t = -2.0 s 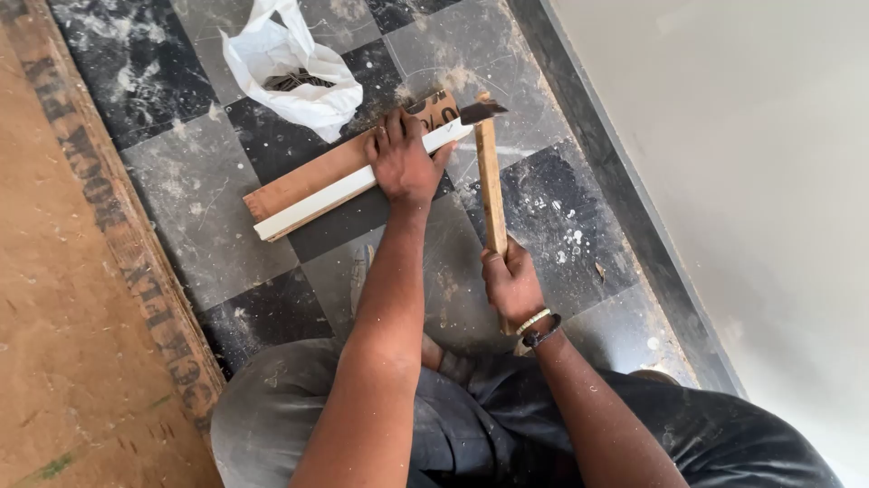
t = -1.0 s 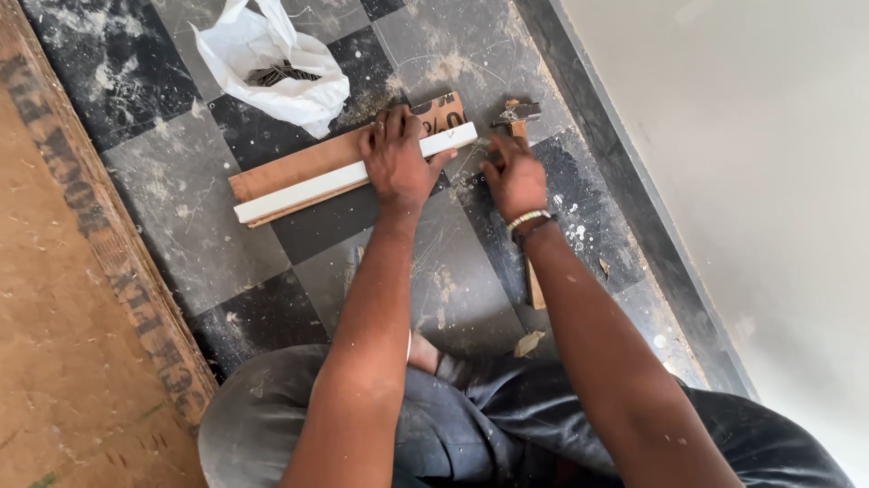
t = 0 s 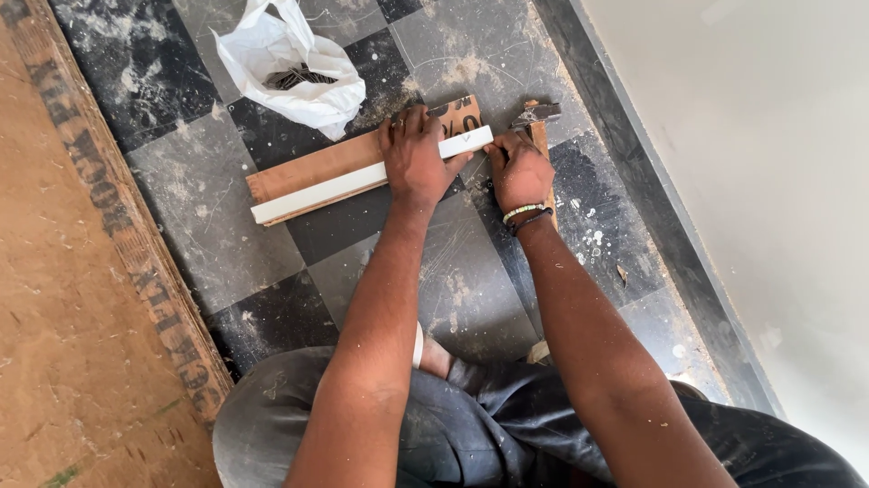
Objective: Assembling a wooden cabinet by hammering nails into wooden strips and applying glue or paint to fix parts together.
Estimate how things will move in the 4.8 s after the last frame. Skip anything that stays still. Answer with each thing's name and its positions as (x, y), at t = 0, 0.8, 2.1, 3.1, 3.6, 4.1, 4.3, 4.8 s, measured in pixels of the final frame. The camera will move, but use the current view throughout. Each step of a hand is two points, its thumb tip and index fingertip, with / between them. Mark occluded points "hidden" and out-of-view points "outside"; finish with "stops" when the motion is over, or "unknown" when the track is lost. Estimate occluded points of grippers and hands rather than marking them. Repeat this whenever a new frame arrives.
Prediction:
wooden-handled hammer: (540, 146) (537, 198) (550, 217) (548, 260) (499, 265) (488, 255) (680, 245) (493, 255)
right hand: (488, 146)/(495, 145) (533, 227)/(568, 209) (544, 237)/(532, 261) (522, 252)/(522, 268) (512, 232)/(516, 261) (513, 230)/(514, 258) (543, 232)/(535, 255) (515, 262)/(523, 273)

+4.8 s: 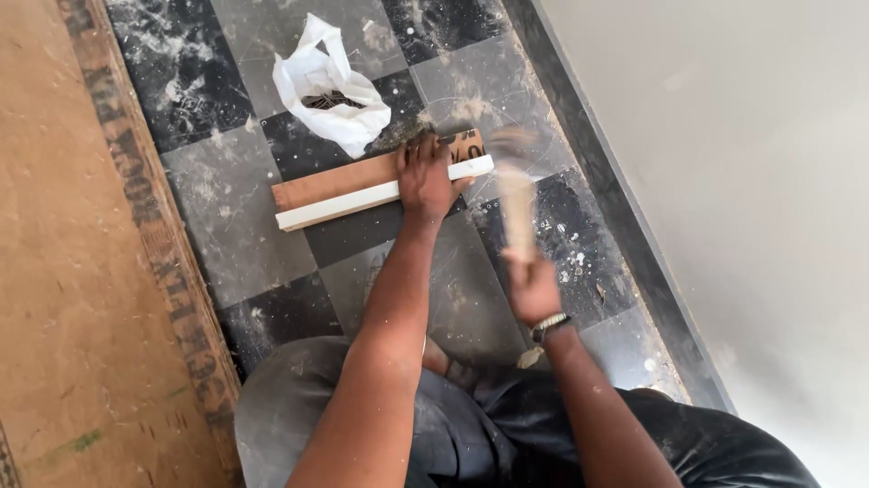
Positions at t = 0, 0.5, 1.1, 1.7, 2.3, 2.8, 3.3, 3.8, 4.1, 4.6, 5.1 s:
wooden-handled hammer: (517, 217) (516, 221) (606, 140) (572, 177) (556, 190) (541, 202) (537, 217) (547, 216) (545, 216) (539, 224) (543, 233)
plywood piece with white strip: (382, 183) (382, 181) (381, 182) (377, 177) (374, 191) (400, 188) (406, 172) (420, 170) (417, 171) (414, 185) (414, 185)
left hand: (471, 184)/(444, 150) (472, 181)/(451, 135) (470, 180)/(446, 140) (468, 178)/(443, 147) (455, 154)/(429, 154) (474, 191)/(450, 132) (327, 218)/(320, 197) (333, 216)/(321, 199) (333, 214)/(318, 191) (350, 130)/(344, 124) (321, 134)/(320, 136)
right hand: (515, 260)/(520, 273) (515, 232)/(513, 265) (581, 222)/(548, 245) (571, 224)/(544, 250) (557, 218)/(530, 247) (540, 224)/(520, 252) (533, 221)/(517, 247) (545, 224)/(531, 250) (545, 225)/(530, 251) (540, 233)/(526, 260) (542, 240)/(527, 269)

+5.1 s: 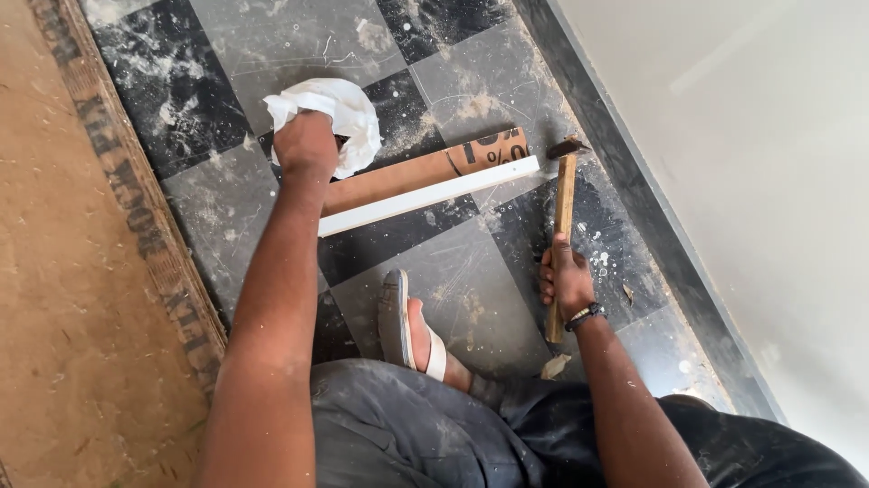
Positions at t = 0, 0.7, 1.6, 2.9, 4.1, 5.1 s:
wooden-handled hammer: (563, 224) (577, 219) (447, 243) (415, 237) (468, 251) (447, 245)
plywood piece with white strip: (425, 184) (425, 184) (419, 174) (423, 173) (438, 179) (456, 162)
small metal nail: hidden (281, 169) (293, 216) (296, 216) (334, 217) (334, 217)
left hand: (322, 131)/(321, 133) (291, 152)/(297, 167) (344, 211)/(342, 207) (346, 213)/(342, 209) (355, 225)/(331, 201) (383, 217)/(362, 198)
right hand: (564, 232)/(548, 263) (578, 227)/(563, 258) (466, 287)/(464, 287) (433, 276)/(443, 280) (483, 296)/(480, 295) (456, 280)/(463, 286)

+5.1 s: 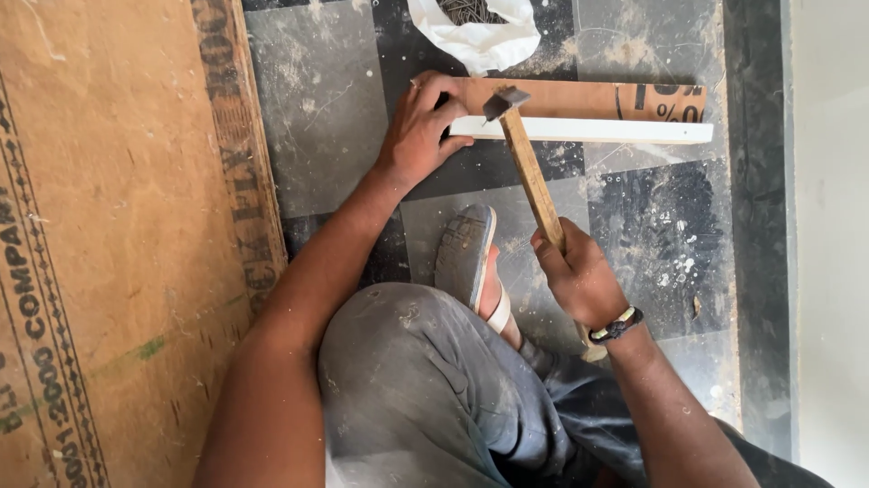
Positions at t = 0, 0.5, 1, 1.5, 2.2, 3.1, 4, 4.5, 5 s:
wooden-handled hammer: (540, 201) (619, 151) (650, 139) (739, 163) (569, 152) (636, 143) (684, 189) (526, 204) (547, 211)
right hand: (539, 239)/(540, 248) (591, 246)/(581, 245) (573, 240)/(566, 244) (604, 247)/(590, 264) (547, 235)/(548, 252) (576, 246)/(574, 261) (568, 240)/(566, 236) (543, 241)/(548, 244) (542, 239)/(554, 251)

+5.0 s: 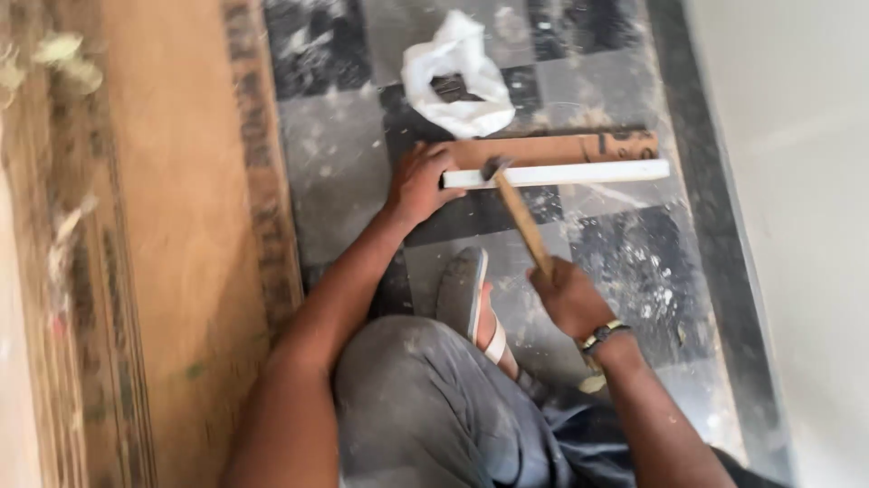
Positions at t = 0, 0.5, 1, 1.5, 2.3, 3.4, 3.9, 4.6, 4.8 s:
wooden-handled hammer: (530, 237) (566, 170) (579, 195) (648, 243) (612, 244) (562, 237) (591, 276) (520, 221) (582, 258)
plywood piece with white strip: (551, 161) (547, 151) (543, 159) (555, 140) (541, 133) (548, 138) (543, 153) stops
left hand: (458, 187)/(447, 163) (457, 189)/(450, 163) (455, 188)/(444, 163) (463, 167)/(446, 165) (448, 160)/(434, 176) (514, 153)/(531, 128) (451, 178)/(446, 150) (445, 183)/(440, 156) (452, 181)/(449, 154)
right hand: (527, 262)/(538, 273) (541, 242)/(555, 265) (539, 239)/(548, 257) (623, 284)/(625, 299) (595, 273)/(602, 295) (560, 292)/(561, 286) (583, 317)/(580, 310) (526, 261)/(534, 271) (589, 302)/(597, 306)

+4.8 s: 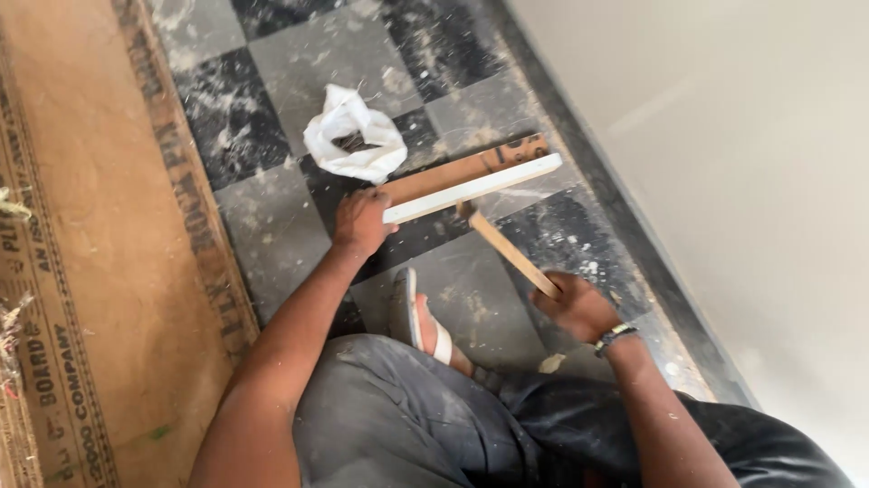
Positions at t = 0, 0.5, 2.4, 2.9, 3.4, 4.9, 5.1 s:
wooden-handled hammer: (516, 258) (532, 290) (485, 62) outside outside outside outside
plywood piece with white strip: (466, 180) (493, 213) (356, 96) outside outside outside outside
left hand: (395, 224)/(385, 203) (521, 187)/(493, 160) unknown
right hand: (532, 294)/(544, 297) (550, 316)/(557, 293) (439, 188)/(452, 146) outside outside outside outside

